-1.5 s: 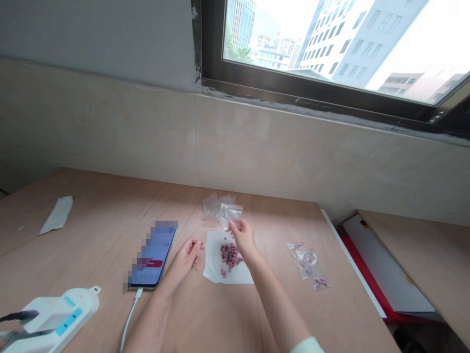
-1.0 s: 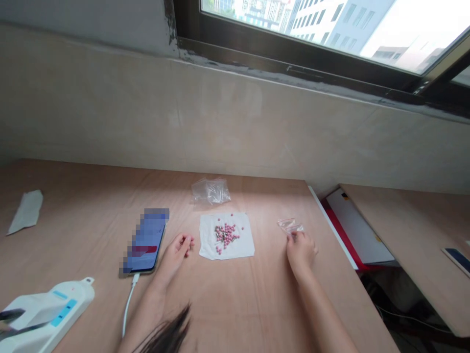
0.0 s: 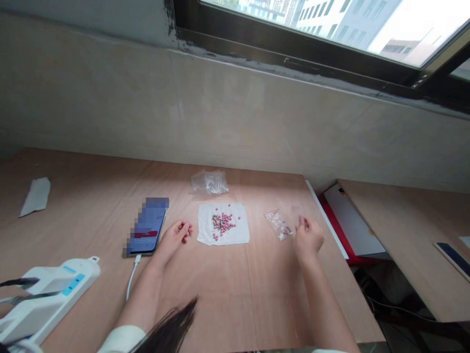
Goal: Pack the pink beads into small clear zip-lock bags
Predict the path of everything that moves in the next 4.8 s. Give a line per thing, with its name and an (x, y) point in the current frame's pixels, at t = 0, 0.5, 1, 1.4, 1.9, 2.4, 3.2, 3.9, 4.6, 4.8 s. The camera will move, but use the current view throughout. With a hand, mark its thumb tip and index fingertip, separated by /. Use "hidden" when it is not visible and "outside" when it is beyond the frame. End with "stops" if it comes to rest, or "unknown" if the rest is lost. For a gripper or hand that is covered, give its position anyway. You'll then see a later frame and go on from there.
small clear zip-lock bag: (300, 220) (222, 238) (211, 233) (208, 234) (213, 229) (197, 230) (206, 229) (213, 227) stops
left hand: (192, 222)/(192, 227) (214, 239)/(216, 241) (212, 237)/(209, 240) (205, 228)/(200, 237) (200, 231)/(200, 228) (195, 233)/(191, 238) (198, 225)/(194, 228) (200, 211)/(199, 227) (209, 215)/(205, 219) (211, 216)/(205, 218)
right hand: (300, 219)/(296, 217) (229, 234)/(224, 234) (211, 230)/(213, 238) (217, 231)/(218, 239) (218, 228)/(215, 231) (216, 230)/(218, 232) (217, 230)/(220, 233) (220, 230)/(218, 226) stops

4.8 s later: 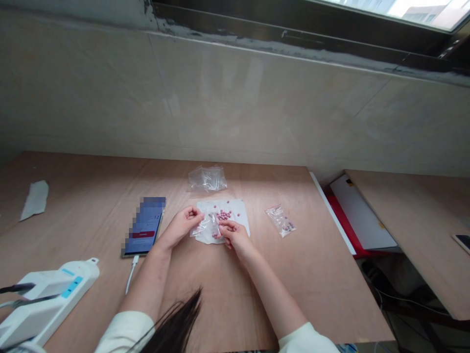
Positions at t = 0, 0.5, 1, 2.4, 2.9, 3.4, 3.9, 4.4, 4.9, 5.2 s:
small clear zip-lock bag: (206, 228) (205, 227) (207, 226) (220, 235) (220, 245) (218, 239) (218, 177) (213, 179) stops
small clear zip-lock bag: (281, 220) (281, 220) (281, 220) (281, 220) (281, 220) (281, 220) (281, 220) (275, 216) (215, 225) (214, 225)
left hand: (207, 215)/(201, 218) (211, 214)/(210, 214) (215, 216)/(209, 217) (212, 226)/(212, 231) (216, 229)/(214, 237) (213, 220)/(211, 229) (191, 221)/(195, 228) (194, 226)/(196, 230) (214, 219)/(212, 234) (207, 220)/(203, 231)
right hand: (219, 228)/(218, 224) (220, 226)/(219, 222) (220, 227)/(218, 221) (230, 226)/(232, 229) (223, 224)/(227, 230) (222, 220)/(225, 225) (223, 182)/(226, 185) (274, 220)/(272, 218) (229, 228)/(219, 229) (222, 229)/(212, 230)

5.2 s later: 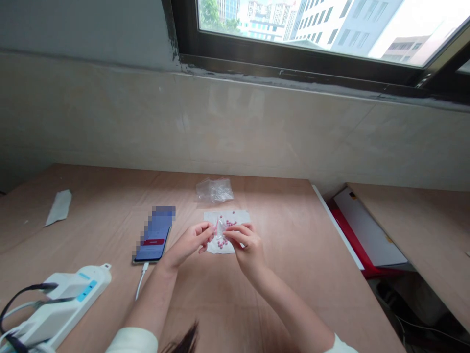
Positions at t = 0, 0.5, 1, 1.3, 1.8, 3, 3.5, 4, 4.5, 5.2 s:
small clear zip-lock bag: (222, 231) (219, 236) (213, 240) (216, 244) (210, 237) (212, 236) (215, 240) (213, 238) (216, 251) (219, 254)
left hand: (217, 227)/(213, 238) (220, 242)/(210, 247) (213, 231)/(205, 240) (211, 237)/(210, 242) (202, 233)/(202, 241) (208, 232)/(205, 242) (208, 237)/(205, 247) (197, 228)/(200, 241) (216, 230)/(210, 239) (215, 230)/(210, 238)
right hand: (230, 236)/(221, 237) (217, 235)/(219, 246) (221, 240)/(226, 247) (217, 241)/(214, 236) (226, 233)/(229, 236) (225, 238)/(226, 239) (228, 236)/(228, 237) (230, 233)/(230, 233) (228, 238)/(228, 238) (230, 231)/(232, 237)

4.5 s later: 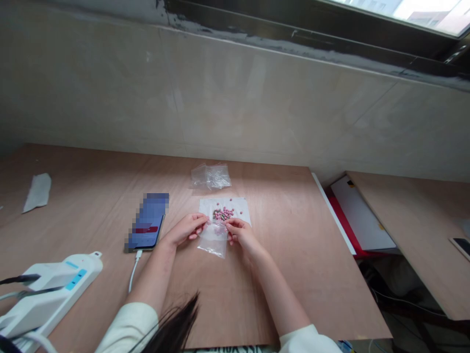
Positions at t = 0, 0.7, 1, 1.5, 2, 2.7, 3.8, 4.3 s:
small clear zip-lock bag: (213, 239) (216, 243) (215, 245) (217, 252) (221, 248) (213, 173) stops
left hand: (212, 218)/(206, 227) (212, 219)/(206, 227) (212, 222)/(205, 230) (218, 227)/(208, 235) (217, 226)/(211, 235) (193, 230)/(190, 242) (195, 234)/(193, 244) (194, 236)/(193, 244)
right hand: (225, 226)/(224, 226) (227, 220)/(230, 226) (225, 221)/(227, 229) (221, 226)/(223, 231) (222, 223)/(226, 229) (221, 177)/(228, 177) (254, 226)/(252, 234) (253, 228)/(251, 237)

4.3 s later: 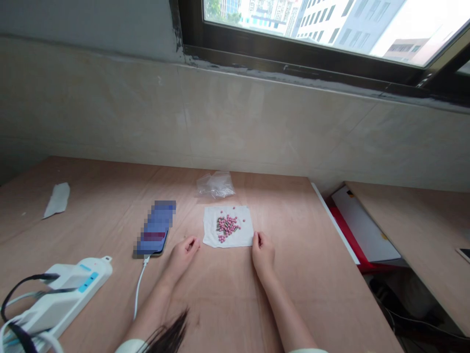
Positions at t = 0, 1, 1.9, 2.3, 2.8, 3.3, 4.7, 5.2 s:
small clear zip-lock bag: (220, 183) (220, 183) (215, 184) (222, 219) (222, 233) (217, 226) (205, 226) (210, 231)
left hand: (200, 241)/(198, 250) (200, 239)/(197, 250) (199, 239)/(196, 251) (203, 226)/(208, 222) (208, 238)/(212, 239) (208, 234)/(202, 240) (208, 235)/(209, 218) (213, 238)/(213, 222)
right hand: (256, 234)/(254, 244) (239, 206)/(236, 205) (221, 182)/(218, 183) (236, 204)/(237, 208) (230, 219)/(233, 223) (221, 223)/(225, 221) (234, 219)/(235, 221) (228, 223)/(226, 222)

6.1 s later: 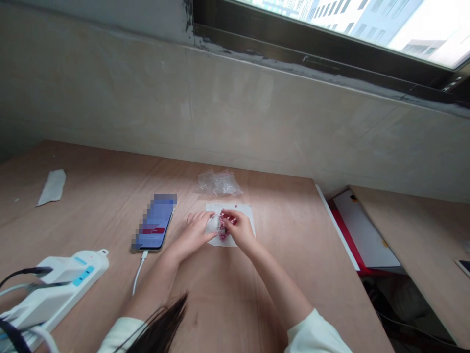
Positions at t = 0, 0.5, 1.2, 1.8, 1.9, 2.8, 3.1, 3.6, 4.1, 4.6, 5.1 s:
right hand: (227, 218)/(222, 214) (245, 207)/(241, 202) (238, 209)/(237, 209) (230, 209)/(229, 208) (235, 208)/(234, 207) (238, 216)/(236, 218) (234, 215)/(233, 216) (239, 221)/(237, 222) (239, 218)/(239, 221) (240, 226)/(240, 227) (235, 222)/(235, 223)

